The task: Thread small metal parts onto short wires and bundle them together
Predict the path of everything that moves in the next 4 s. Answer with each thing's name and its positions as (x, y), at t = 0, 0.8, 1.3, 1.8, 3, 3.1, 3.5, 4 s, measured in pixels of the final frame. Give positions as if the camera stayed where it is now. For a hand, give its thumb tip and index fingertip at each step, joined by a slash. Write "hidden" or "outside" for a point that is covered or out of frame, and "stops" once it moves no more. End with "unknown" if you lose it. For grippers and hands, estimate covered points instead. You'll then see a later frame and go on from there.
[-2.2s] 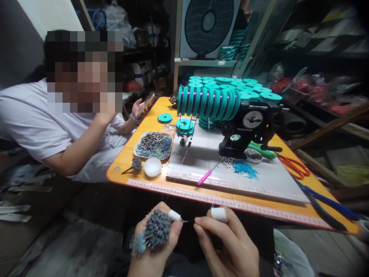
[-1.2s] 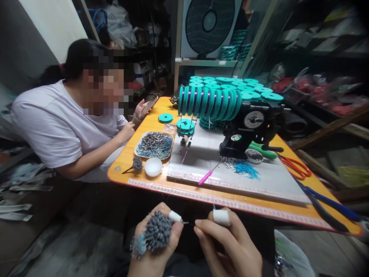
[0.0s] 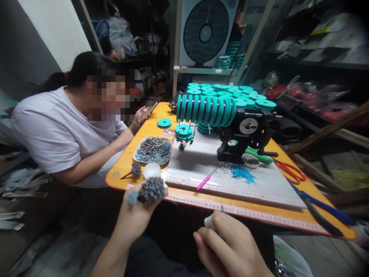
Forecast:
large gray bundle of wired metal parts: (152, 190) (184, 172) stops
small light blue bundle of wired parts: (133, 198) (143, 152) (140, 149) (120, 147) (143, 227) (143, 228) (142, 229) (141, 231)
thin threading wire with metal parts: (222, 209) (215, 201) (210, 204) (207, 202) hidden hidden hidden hidden
left hand: (166, 187)/(163, 188) (148, 152)/(149, 142) (146, 153)/(140, 157) (145, 151)/(139, 151) (186, 226)/(181, 226) (186, 227)/(181, 227) (186, 228)/(182, 229) (184, 225)/(181, 228)
right hand: (202, 232)/(205, 244) (203, 220)/(193, 217) (196, 223)/(187, 221) (194, 223)/(186, 223) (198, 225)/(191, 230) (197, 226)/(191, 228) (198, 225)/(191, 228) (196, 228)/(186, 224)

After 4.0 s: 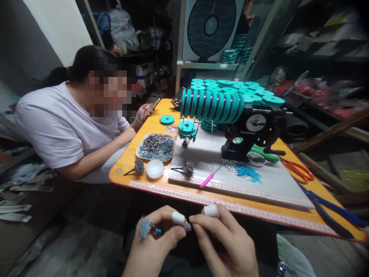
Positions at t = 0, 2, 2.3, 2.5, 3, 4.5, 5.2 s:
large gray bundle of wired metal parts: (138, 167) (138, 167) (133, 172) (138, 191) (169, 220) (157, 225) (157, 218)
small light blue bundle of wired parts: (145, 228) (115, 180) (119, 179) (114, 202) (140, 237) (141, 230) (133, 217)
thin threading wire with metal parts: hidden hidden (195, 196) (197, 193) (204, 193) (205, 196) (212, 199)
left hand: (188, 223)/(185, 226) (130, 175)/(129, 167) (128, 176)/(129, 175) (138, 194)/(139, 196) (171, 225)/(170, 223) (175, 221)/(174, 220) (173, 225)/(165, 230)

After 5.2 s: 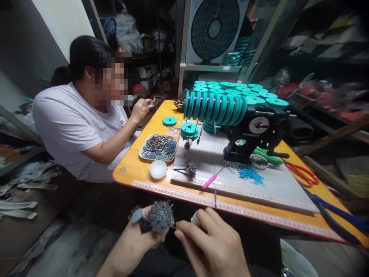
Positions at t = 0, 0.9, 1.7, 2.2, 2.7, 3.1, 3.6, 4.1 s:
large gray bundle of wired metal parts: (160, 217) (140, 170) stops
small light blue bundle of wired parts: (137, 215) hidden (178, 215) (177, 216) (174, 241) (176, 239) (152, 225) (167, 212)
thin threading wire with metal parts: (215, 200) (200, 188) (206, 193) (206, 195) (211, 196) (213, 197) (207, 199) (222, 198)
right hand: (184, 232)/(180, 227) (186, 212)/(178, 211) (191, 215)/(183, 215) (192, 220)/(185, 219) (191, 229)/(183, 231) (194, 230)/(185, 228) (198, 237)/(198, 250) (207, 224)/(194, 217)

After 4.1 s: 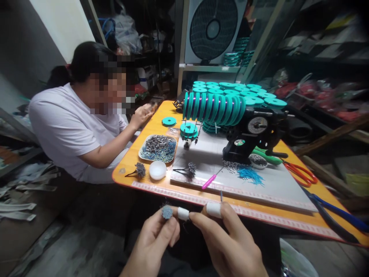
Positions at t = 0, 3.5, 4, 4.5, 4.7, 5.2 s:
small light blue bundle of wired parts: (167, 212) hidden hidden (140, 215) (164, 207) (179, 211)
thin threading wire with metal parts: (221, 198) hidden hidden (175, 233) (176, 230) (179, 222)
right hand: (206, 224)/(194, 217) (200, 236)/(202, 246) (184, 246)/(178, 240) (191, 232)/(183, 233) (187, 214)/(180, 215) (186, 209)/(182, 214)

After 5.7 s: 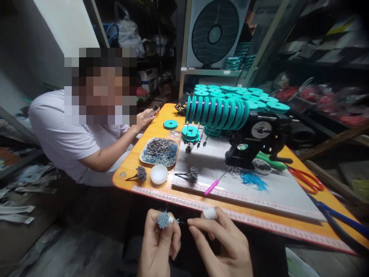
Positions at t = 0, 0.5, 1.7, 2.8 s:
small light blue bundle of wired parts: (164, 221) (164, 228) (169, 220) (182, 232)
left hand: (167, 218)/(165, 236) (167, 224)/(167, 238) (177, 221)/(173, 237) (193, 234)/(188, 247)
right hand: (195, 228)/(191, 225) (196, 232)/(192, 230) (194, 239)/(192, 247) (191, 227)/(186, 231)

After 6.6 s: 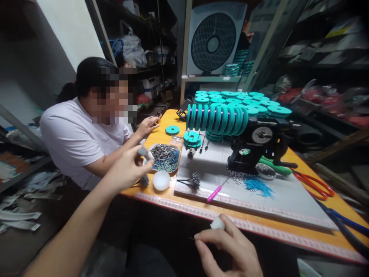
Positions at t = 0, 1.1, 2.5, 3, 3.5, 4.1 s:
small light blue bundle of wired parts: (141, 152) (166, 233) hidden hidden (162, 228) (183, 236)
left hand: (156, 163)/(151, 165) (200, 238)/(183, 248) unknown
right hand: (200, 240)/(199, 242) (203, 252)/(208, 264) (203, 223)/(202, 230) (222, 164)/(201, 153) (198, 248)/(190, 250) (193, 232)/(188, 237)

